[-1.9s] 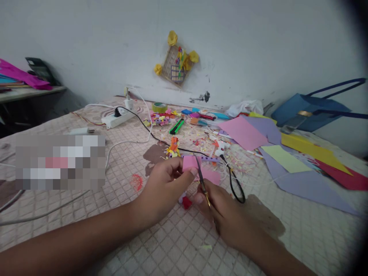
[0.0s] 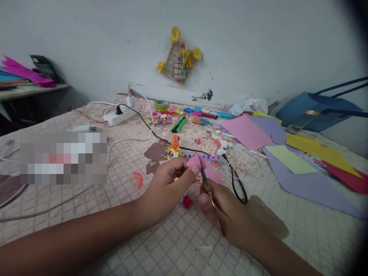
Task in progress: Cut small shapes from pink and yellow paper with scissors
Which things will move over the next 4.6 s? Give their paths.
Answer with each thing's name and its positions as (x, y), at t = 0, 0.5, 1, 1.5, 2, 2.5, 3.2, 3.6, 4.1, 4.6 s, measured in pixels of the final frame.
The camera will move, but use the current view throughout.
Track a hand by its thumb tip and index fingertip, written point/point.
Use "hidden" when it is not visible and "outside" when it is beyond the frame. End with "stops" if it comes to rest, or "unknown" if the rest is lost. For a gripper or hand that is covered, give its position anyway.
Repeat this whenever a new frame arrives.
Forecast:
left hand: (198, 167)/(196, 179) (199, 170)/(195, 182) (199, 171)/(190, 182) (204, 174)/(198, 182) (199, 170)/(193, 187) (197, 172)/(193, 186) (195, 174)/(188, 187) (194, 175)/(185, 187) (193, 178)/(186, 188) (193, 179)/(181, 188)

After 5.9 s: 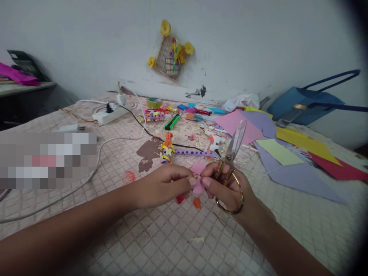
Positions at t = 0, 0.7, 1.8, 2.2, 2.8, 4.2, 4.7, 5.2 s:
gold-handled scissors: (229, 162) (228, 162) (202, 187) (201, 185) (200, 182) (201, 184) (202, 185) (201, 182)
small pink paper petal piece: (198, 184) (197, 177) (188, 161) (188, 161) (187, 163) (186, 163) stops
left hand: (199, 183)/(189, 199) (200, 181)/(193, 190) (189, 163)/(186, 174) (189, 162)/(186, 174) (188, 163)/(187, 173) (185, 165)/(181, 174) stops
right hand: (201, 180)/(203, 181) (199, 180)/(203, 181) (191, 190)/(198, 197) (190, 190)/(195, 195) (189, 191)/(195, 195) (190, 193)/(198, 198) (189, 192)/(199, 197) (191, 189)/(200, 196)

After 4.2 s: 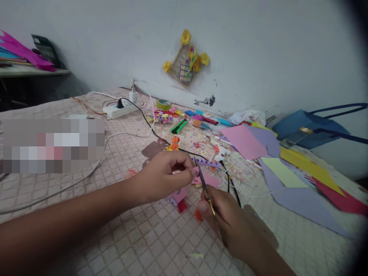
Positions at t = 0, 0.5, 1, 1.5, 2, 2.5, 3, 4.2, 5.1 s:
gold-handled scissors: (207, 195) (207, 196) (207, 193) (224, 177) (227, 176) (222, 176) (221, 184) (218, 172) (236, 172)
small pink paper petal piece: (196, 171) (195, 171) (195, 171) (202, 180) (205, 186) (207, 191) (214, 201) (198, 188) (191, 189)
left hand: (195, 174)/(190, 181) (194, 172)/(189, 182) (196, 172)/(190, 181) (206, 182)/(199, 190) (201, 191)/(212, 172) (201, 198)/(211, 186) (201, 216)/(203, 215) (199, 192)/(202, 185) (201, 192)/(204, 196)
right hand: (195, 203)/(202, 209) (194, 202)/(202, 209) (196, 199)/(204, 208) (202, 189)/(204, 192) (207, 190)/(211, 195) (205, 190)/(210, 196) (215, 201)/(222, 206) (214, 183)/(219, 188) (216, 188)/(223, 185)

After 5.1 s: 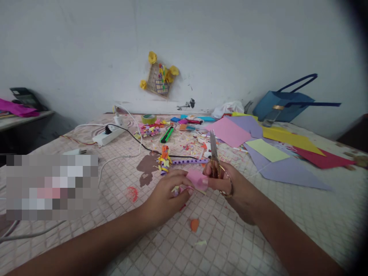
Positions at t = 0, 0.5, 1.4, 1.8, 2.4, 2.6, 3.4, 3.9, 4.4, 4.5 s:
gold-handled scissors: (216, 163) (206, 168) (208, 165) (212, 164) (210, 165) (210, 166) (209, 170) (211, 176) stops
small pink paper petal piece: (183, 189) (177, 192) (175, 192) (178, 177) (175, 177) (175, 176) (177, 181) (180, 193) (177, 193) (176, 192)
pink paper rectangle: (197, 179) (199, 189) (197, 190) (195, 184) (193, 188) (193, 188) (196, 194) (197, 203) (195, 201) (195, 200)
left hand: (191, 188)/(195, 191) (189, 190)/(192, 194) (186, 187)/(194, 189) (181, 175)/(183, 184) (193, 189)/(181, 184) (190, 188)/(180, 184) (193, 190)/(182, 189) (194, 193)/(182, 193) (191, 189)/(181, 190) (192, 189)/(184, 188)
right hand: (203, 182)/(209, 177) (198, 190)/(207, 189) (197, 182)/(200, 184) (196, 180)/(200, 182) (194, 186)/(196, 184) (194, 188)/(196, 184) (195, 189)/(199, 187) (197, 195)/(201, 194) stops

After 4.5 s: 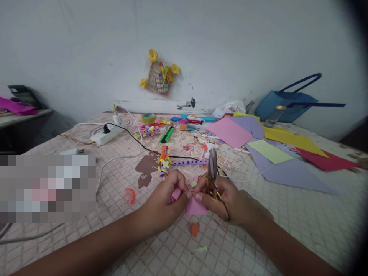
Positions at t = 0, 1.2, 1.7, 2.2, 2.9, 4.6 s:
gold-handled scissors: (212, 182) (198, 194) (195, 193) (194, 191) (195, 190) (212, 179)
small pink paper petal piece: (176, 195) (170, 226) stops
pink paper rectangle: (195, 205) (178, 170) (177, 172) (177, 172) (178, 170) (187, 183)
left hand: (192, 192)/(184, 192) (179, 171)/(181, 174) (179, 174)/(182, 179) (180, 173)/(180, 178) (180, 173)/(181, 177) (190, 188)/(185, 187)
right hand: (197, 200)/(200, 199) (191, 205)/(194, 206) (185, 206)/(192, 207) (189, 202)/(192, 206) (189, 199)/(191, 202) (194, 191)/(200, 194)

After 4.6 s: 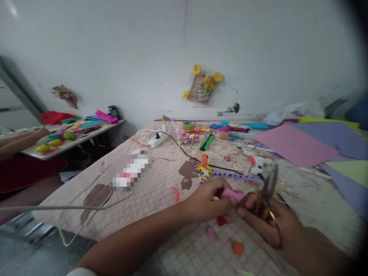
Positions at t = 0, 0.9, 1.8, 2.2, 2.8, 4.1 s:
gold-handled scissors: (265, 199) (253, 196) (249, 196) (249, 198) (250, 199) (266, 192)
pink paper rectangle: (233, 196) (196, 208) (195, 209) (192, 205) (196, 204) (231, 206)
left hand: (237, 202)/(231, 199) (191, 215)/(202, 207) (189, 212)/(200, 210) (189, 209)/(196, 191) (192, 207)/(200, 207) (243, 208)/(235, 209)
right hand: (241, 208)/(249, 213) (242, 201)/(253, 206) (244, 201)/(251, 206) (242, 202)/(251, 208) (242, 201)/(249, 207) (244, 213)/(255, 211)

